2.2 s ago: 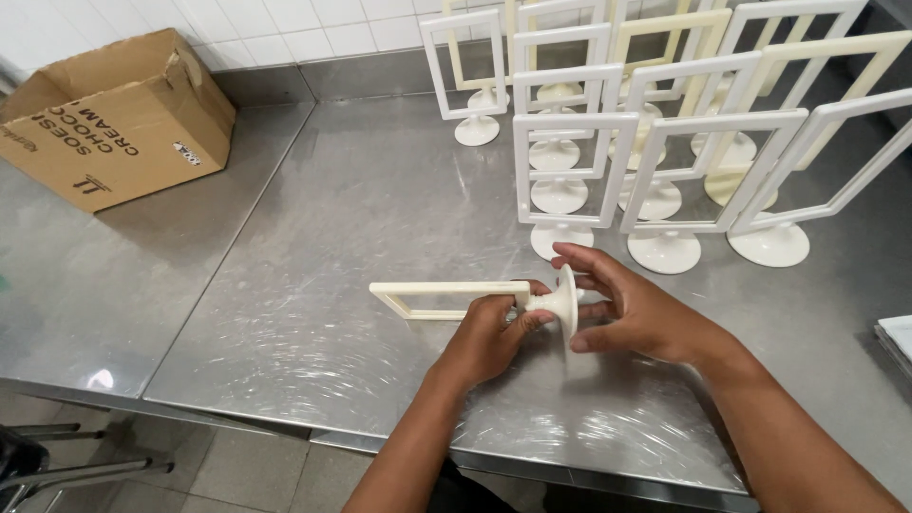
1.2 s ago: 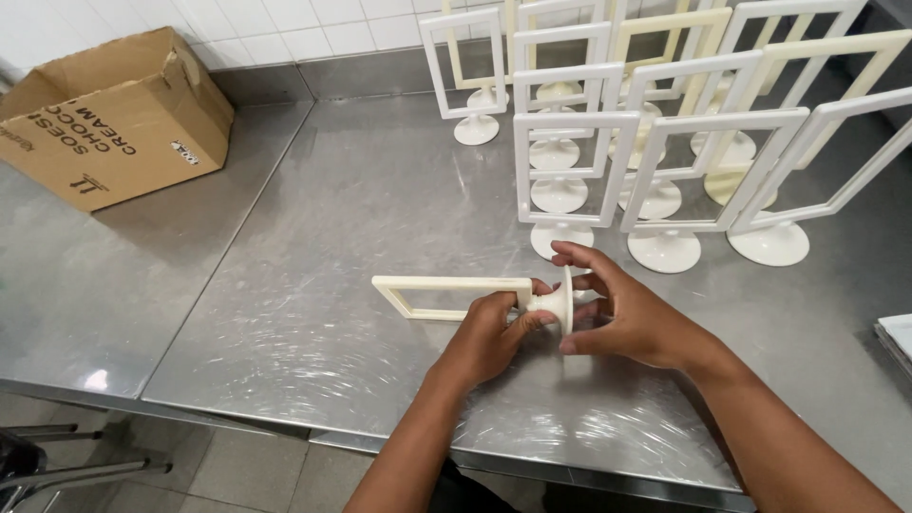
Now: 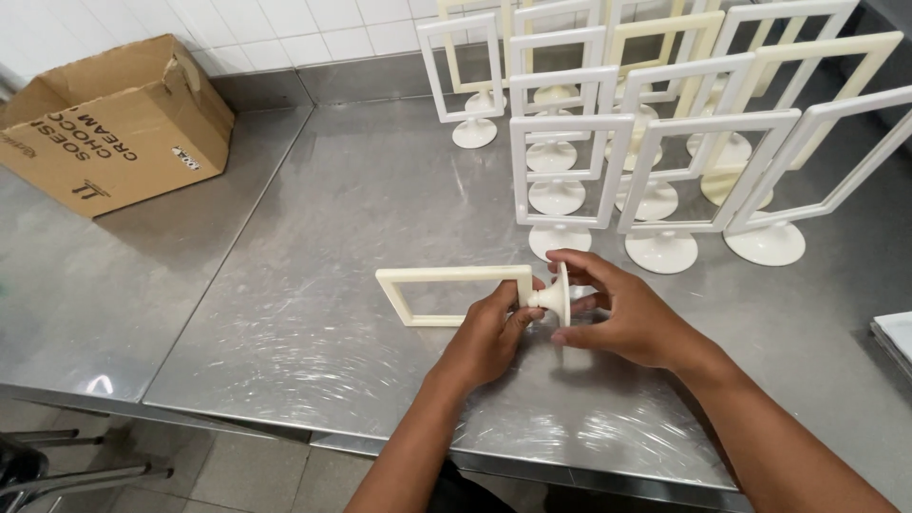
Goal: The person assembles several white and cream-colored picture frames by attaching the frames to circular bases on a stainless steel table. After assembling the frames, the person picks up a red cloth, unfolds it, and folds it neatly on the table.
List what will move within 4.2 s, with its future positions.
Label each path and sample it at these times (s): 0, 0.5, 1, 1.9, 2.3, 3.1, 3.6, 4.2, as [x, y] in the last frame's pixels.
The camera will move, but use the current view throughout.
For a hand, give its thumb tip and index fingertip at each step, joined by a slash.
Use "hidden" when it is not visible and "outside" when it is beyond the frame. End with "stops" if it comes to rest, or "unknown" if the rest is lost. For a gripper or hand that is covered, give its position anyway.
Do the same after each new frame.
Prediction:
cream picture frame with round base: [470, 295] [471, 296] [475, 294] [454, 231] [451, 213] [448, 117] [451, 112] [456, 110]
left hand: [538, 310]/[537, 290] [540, 310]/[539, 292] [542, 312]/[540, 287] [481, 283]/[482, 253] [492, 295]/[477, 261] [472, 193]/[472, 165] [475, 189]/[476, 162] [477, 185]/[481, 160]
right hand: [550, 338]/[553, 250] [546, 341]/[549, 258] [548, 329]/[549, 261] [540, 326]/[542, 267] [538, 329]/[538, 283] [527, 330]/[525, 288] [526, 330]/[523, 292] [530, 331]/[526, 298]

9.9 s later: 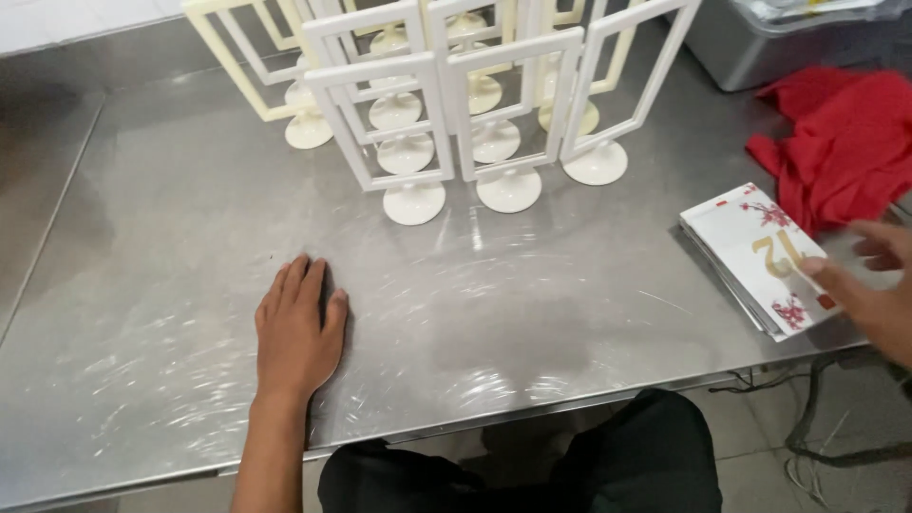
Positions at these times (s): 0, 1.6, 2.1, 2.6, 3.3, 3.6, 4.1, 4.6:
red cloth: [844, 143] hidden hidden [695, 452] [415, 274] [388, 285] [247, 153] [472, 287]
left hand: [338, 295]/[323, 265] [339, 297]/[324, 264] [478, 442]/[494, 406] [680, 440]/[699, 439] [245, 250]/[329, 217] [178, 203]/[180, 243] outside [245, 500]/[283, 458]

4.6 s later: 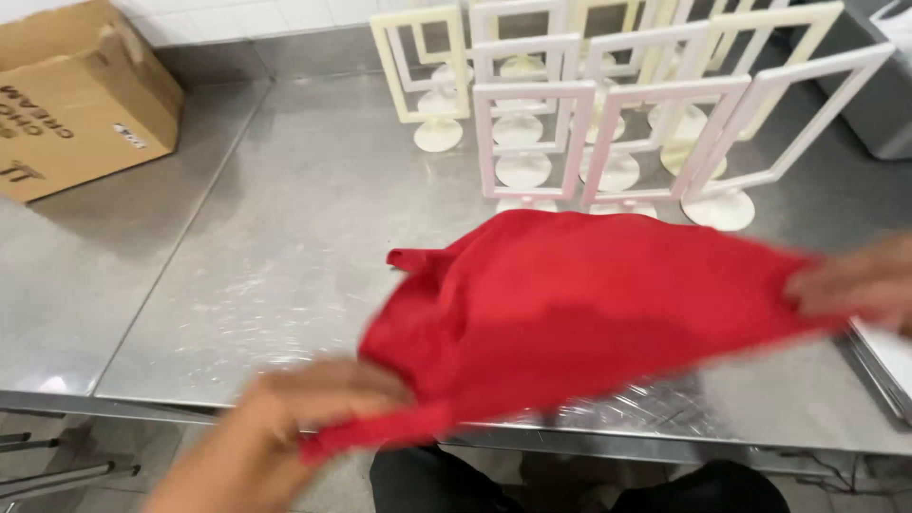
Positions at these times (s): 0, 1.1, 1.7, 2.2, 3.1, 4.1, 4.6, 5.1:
red cloth: [570, 306] [590, 357] [572, 289] [557, 241] [581, 259] [576, 318] [554, 324] [555, 326]
left hand: [388, 435]/[428, 407] [402, 358]/[393, 358] [329, 280]/[334, 242] [307, 221]/[322, 192] [342, 319]/[356, 300] [457, 365]/[461, 345] [665, 224]/[658, 219] [664, 239]/[672, 226]
right hand: [888, 327]/[805, 299] [755, 302]/[735, 277] [847, 228]/[844, 171] [823, 154]/[823, 141] [836, 260]/[827, 258] [743, 252]/[726, 238] [713, 253]/[708, 242] [722, 245]/[717, 239]

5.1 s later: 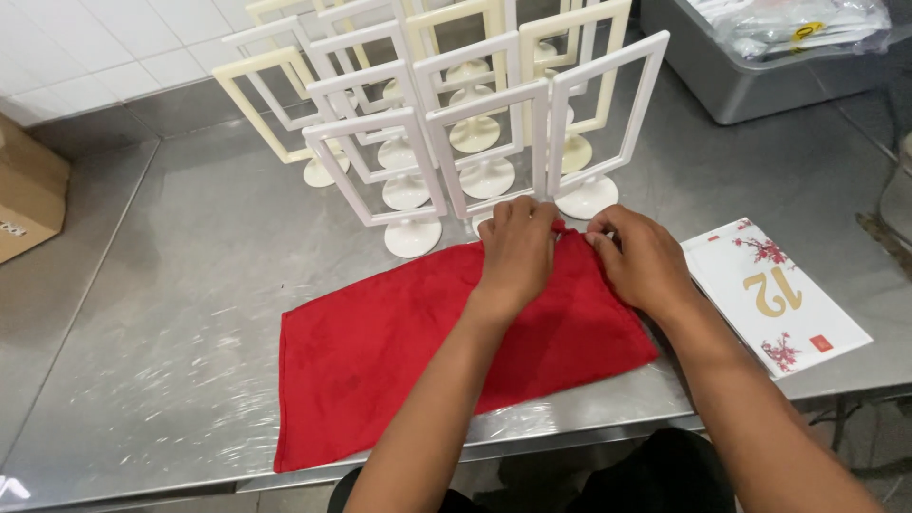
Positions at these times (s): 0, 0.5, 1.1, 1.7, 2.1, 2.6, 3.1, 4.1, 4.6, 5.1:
red cloth: [459, 345] [464, 350] [462, 350] [461, 347] [462, 347] [460, 347] [460, 348] [460, 346] [480, 342] [450, 291]
left hand: [546, 240]/[551, 227] [585, 272]/[581, 259] [575, 281]/[559, 221] [571, 266]/[566, 233] [570, 275]/[572, 235] [565, 254]/[560, 239] [565, 255]/[563, 245] [565, 263]/[566, 229] [504, 295]/[466, 294] [346, 301]/[343, 300]
right hand: [595, 239]/[591, 233] [591, 225]/[598, 216] [578, 246]/[581, 229] [558, 268]/[566, 228] [577, 263]/[572, 231] [577, 253]/[574, 226] [573, 248]/[575, 227] [570, 253]/[568, 242] [590, 231]/[585, 217] [702, 149]/[695, 140]

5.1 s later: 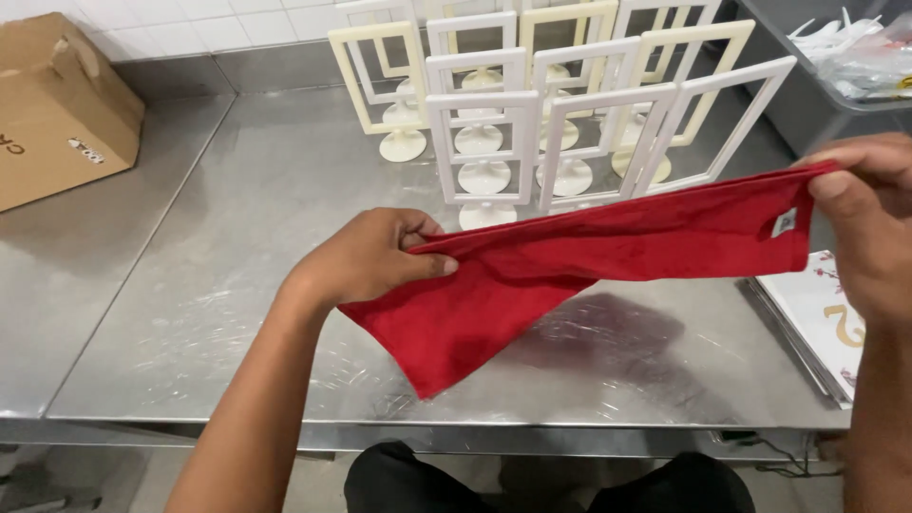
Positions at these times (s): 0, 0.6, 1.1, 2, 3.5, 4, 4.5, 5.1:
red cloth: [549, 271] [559, 257] [563, 270] [560, 279] [540, 329] [532, 329] [539, 325] [539, 337]
left hand: [452, 263]/[444, 263] [343, 252]/[336, 256] [307, 282]/[309, 294] [292, 262]/[326, 253] [543, 356]/[517, 304] [457, 361]/[414, 314] [416, 370]/[381, 323] [357, 433]/[362, 418]
right hand: [825, 170]/[816, 160] [844, 163]/[832, 162] [842, 170]/[829, 162] [852, 183]/[837, 186] [567, 352]/[572, 295] [657, 316]/[683, 271] [649, 311]/[661, 261] [744, 419]/[716, 386]

